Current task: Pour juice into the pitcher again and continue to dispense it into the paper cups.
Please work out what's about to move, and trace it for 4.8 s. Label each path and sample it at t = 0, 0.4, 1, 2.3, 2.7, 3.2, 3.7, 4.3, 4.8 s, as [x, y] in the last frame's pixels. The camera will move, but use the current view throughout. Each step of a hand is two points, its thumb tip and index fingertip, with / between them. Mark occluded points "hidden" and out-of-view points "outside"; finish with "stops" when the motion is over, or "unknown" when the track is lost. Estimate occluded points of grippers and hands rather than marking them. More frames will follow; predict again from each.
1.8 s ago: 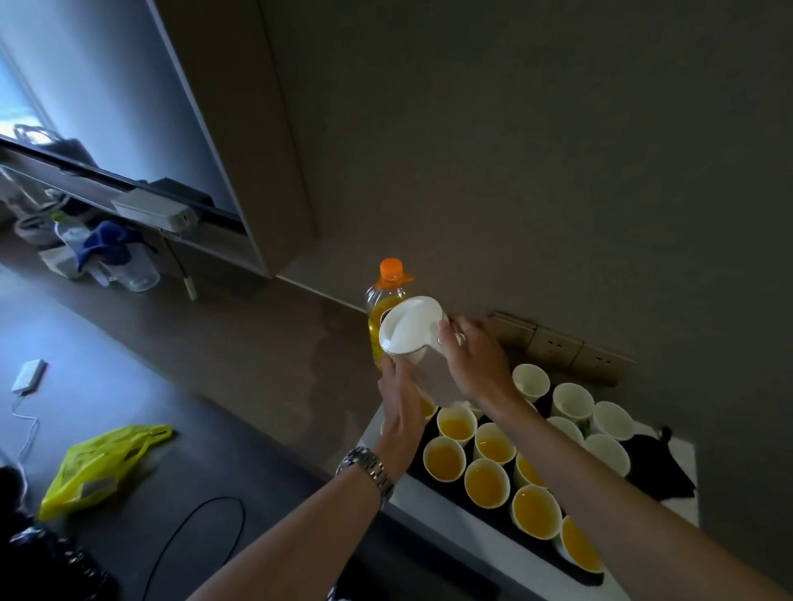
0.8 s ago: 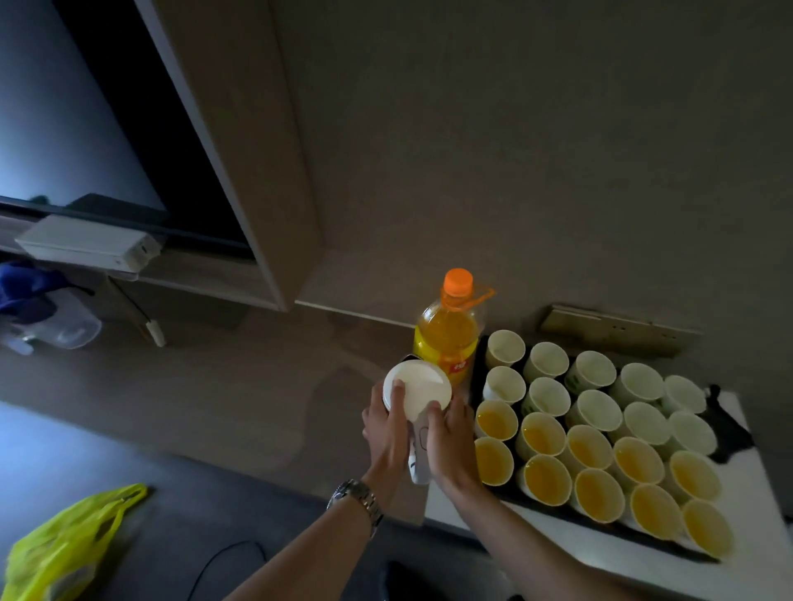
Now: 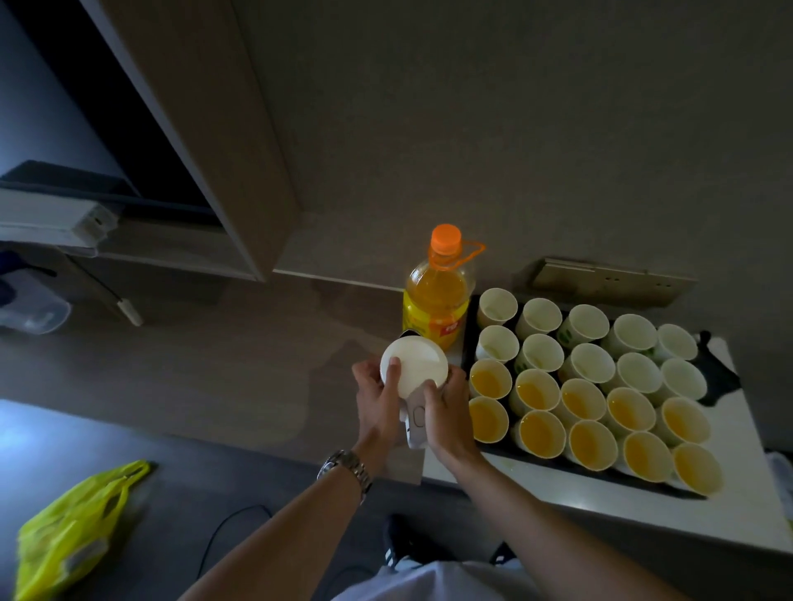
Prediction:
orange bottle cap: [446, 238] [446, 238] [446, 238] [446, 238] [446, 238] [446, 238] [450, 239] [451, 234] [494, 237]
left hand: [394, 360]/[383, 365] [397, 362]/[390, 373] [421, 343]/[402, 360] [378, 355]/[385, 381] [358, 303]/[372, 299] [446, 253]/[452, 227] [440, 242]/[447, 230] [477, 238]/[427, 234] [518, 226]/[474, 258]
right hand: [427, 381]/[442, 365] [416, 388]/[448, 347] [400, 406]/[443, 363] [390, 410]/[430, 367] [419, 413]/[492, 342] [434, 301]/[488, 259] [417, 288]/[445, 259] [414, 283]/[451, 251] [418, 282]/[443, 263]

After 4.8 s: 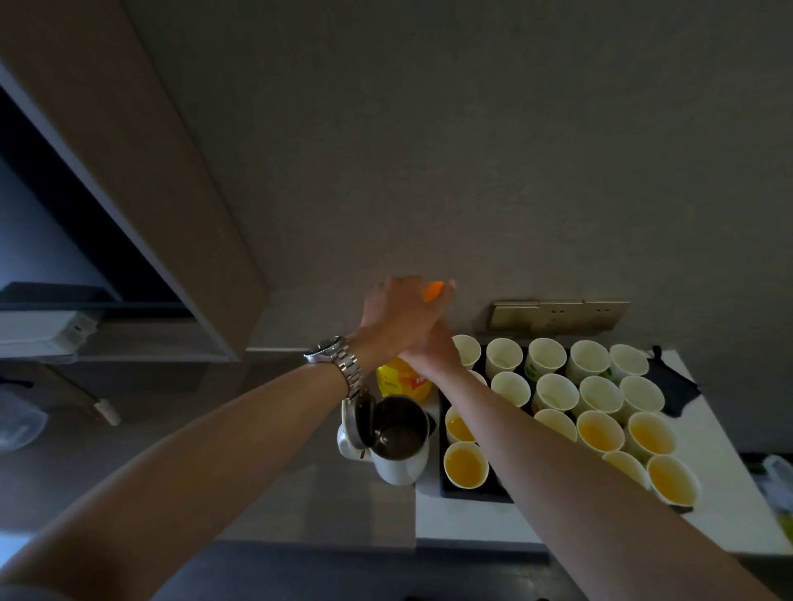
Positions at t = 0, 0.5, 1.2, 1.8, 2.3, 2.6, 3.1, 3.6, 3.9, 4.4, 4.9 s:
large orange juice bottle: [403, 363] [399, 355] [427, 309] [529, 402] [568, 451] [565, 459] [552, 448] [546, 449] [541, 442] stops
orange bottle cap: [432, 291] hidden hidden hidden [445, 323] [451, 330] [438, 346] [426, 360] [419, 361] stops
left hand: [450, 280]/[420, 311] [411, 226]/[407, 271] [435, 79]/[428, 148] [451, 151]/[453, 215] [428, 261]/[442, 325] [445, 293]/[451, 347] [433, 322]/[448, 365] [420, 335]/[436, 376] [414, 339]/[430, 379] stops
right hand: [379, 339]/[402, 319] [380, 361]/[425, 296] [396, 356]/[460, 276] [493, 436]/[510, 332] [549, 493]/[524, 365] [557, 497]/[528, 377] [560, 497]/[526, 382] [558, 501]/[517, 384] stops

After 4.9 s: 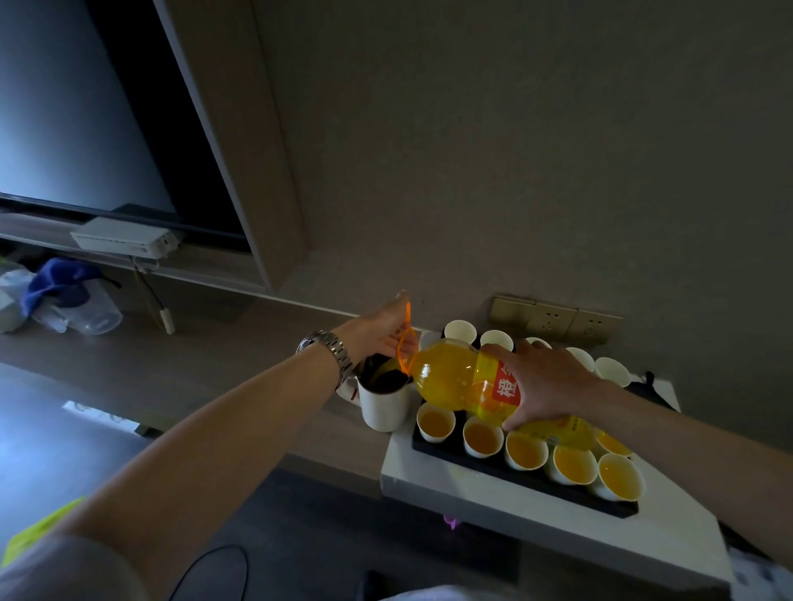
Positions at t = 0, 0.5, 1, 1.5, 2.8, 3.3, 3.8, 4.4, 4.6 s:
large orange juice bottle: [488, 385] [490, 386] [492, 386] [491, 385] [495, 376] [494, 371] [487, 375] [467, 310] [453, 292]
orange bottle cap: [408, 311] [409, 311] [410, 312] [408, 311] [409, 308] [408, 304] [405, 277] [436, 178] [447, 162]
left hand: [406, 293]/[415, 333] [407, 294]/[415, 332] [410, 297]/[417, 334] [408, 296]/[414, 332] [409, 293]/[415, 328] [408, 289]/[414, 323] [404, 255]/[409, 292] [429, 144]/[438, 192] [442, 124]/[448, 177]
right hand: [495, 434]/[481, 343] [498, 433]/[484, 343] [502, 433]/[486, 342] [502, 427]/[486, 339] [507, 418]/[484, 330] [506, 411]/[484, 326] [482, 417]/[483, 331] [456, 351]/[481, 283] [439, 332]/[464, 272]

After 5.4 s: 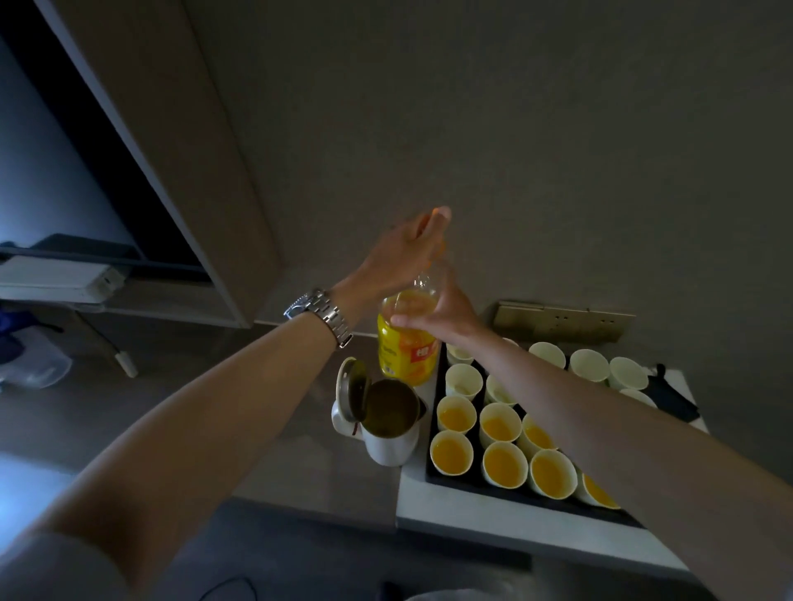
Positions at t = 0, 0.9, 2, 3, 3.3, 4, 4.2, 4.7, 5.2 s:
large orange juice bottle: [409, 331] [405, 355] [406, 348] stops
orange bottle cap: [431, 219] [419, 262] [410, 286] [407, 293] stops
left hand: [444, 208]/[436, 242] [434, 256]/[418, 282] [428, 294]/[395, 282] [393, 287]/[393, 293] [400, 293]/[405, 295] [341, 356]/[337, 362] [343, 393]/[344, 392] [365, 390]/[357, 406] [393, 405]/[364, 391]
right hand: [393, 321]/[426, 269] [383, 353]/[420, 305] [387, 354]/[425, 298] [392, 354]/[416, 299] [394, 354]/[417, 297] [382, 374]/[386, 369] [349, 373]/[359, 392] [379, 386]/[394, 389] [409, 412]/[426, 408]

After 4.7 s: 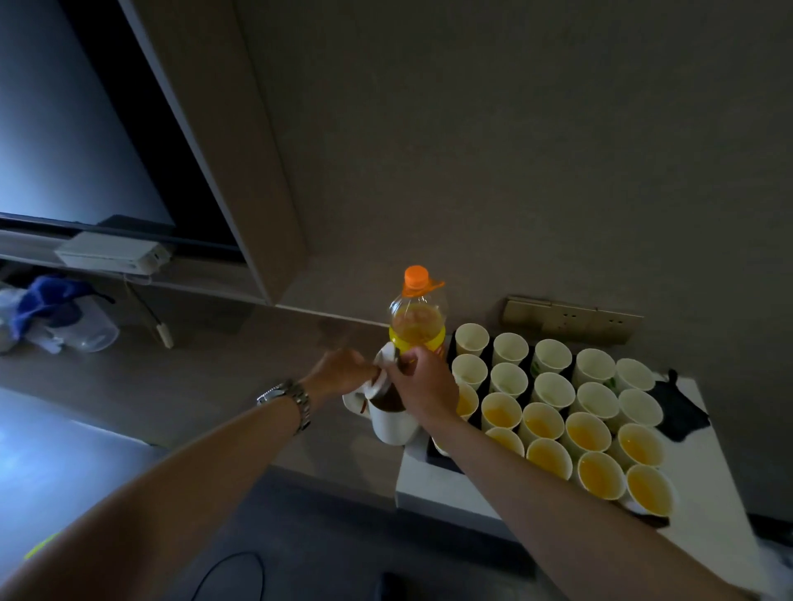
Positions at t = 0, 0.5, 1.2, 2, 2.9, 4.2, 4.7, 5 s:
white pitcher with hinged lid: [392, 404] [396, 401] [381, 403] [372, 402] [369, 394] [533, 350] [552, 355] [548, 348]
left hand: [375, 366]/[367, 381] [400, 383]/[375, 369] [399, 381]/[364, 374] [359, 381]/[359, 412] [380, 425]/[354, 370] [590, 388]/[518, 338] [613, 377]/[538, 350] [608, 362]/[532, 343]
right hand: [387, 360]/[400, 365] [414, 390]/[431, 388] [393, 428]/[390, 441] [368, 441]/[386, 414] [369, 425]/[377, 416] [587, 351]/[585, 378] [595, 344]/[599, 372] [585, 332]/[605, 361]

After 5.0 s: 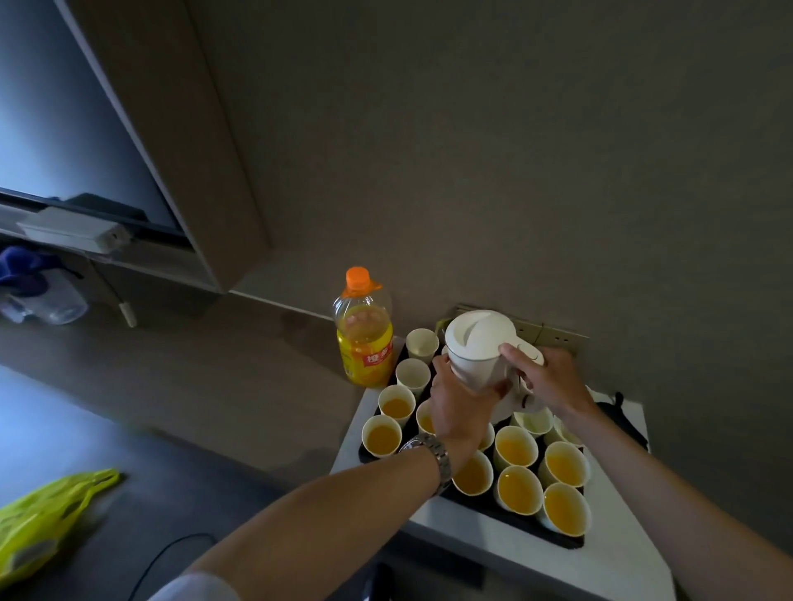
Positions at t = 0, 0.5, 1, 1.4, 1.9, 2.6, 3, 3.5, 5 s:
white pitcher with hinged lid: [483, 359] [474, 354] [476, 357] [476, 361] [481, 361] [488, 347] [511, 363] [516, 375] [526, 394]
left hand: [520, 377]/[457, 353] [509, 369]/[450, 349] [508, 374]/[451, 356] [511, 380]/[451, 358] [513, 381]/[452, 359] [528, 363]/[459, 337] [546, 386]/[482, 356] [556, 397]/[490, 366] [568, 411]/[492, 382]
right hand: [504, 346]/[517, 376] [494, 337]/[506, 365] [493, 340]/[504, 367] [493, 345]/[505, 374] [497, 347]/[509, 375] [514, 335]/[531, 371] [536, 350]/[554, 390] [536, 360]/[555, 390] [533, 372]/[554, 404]

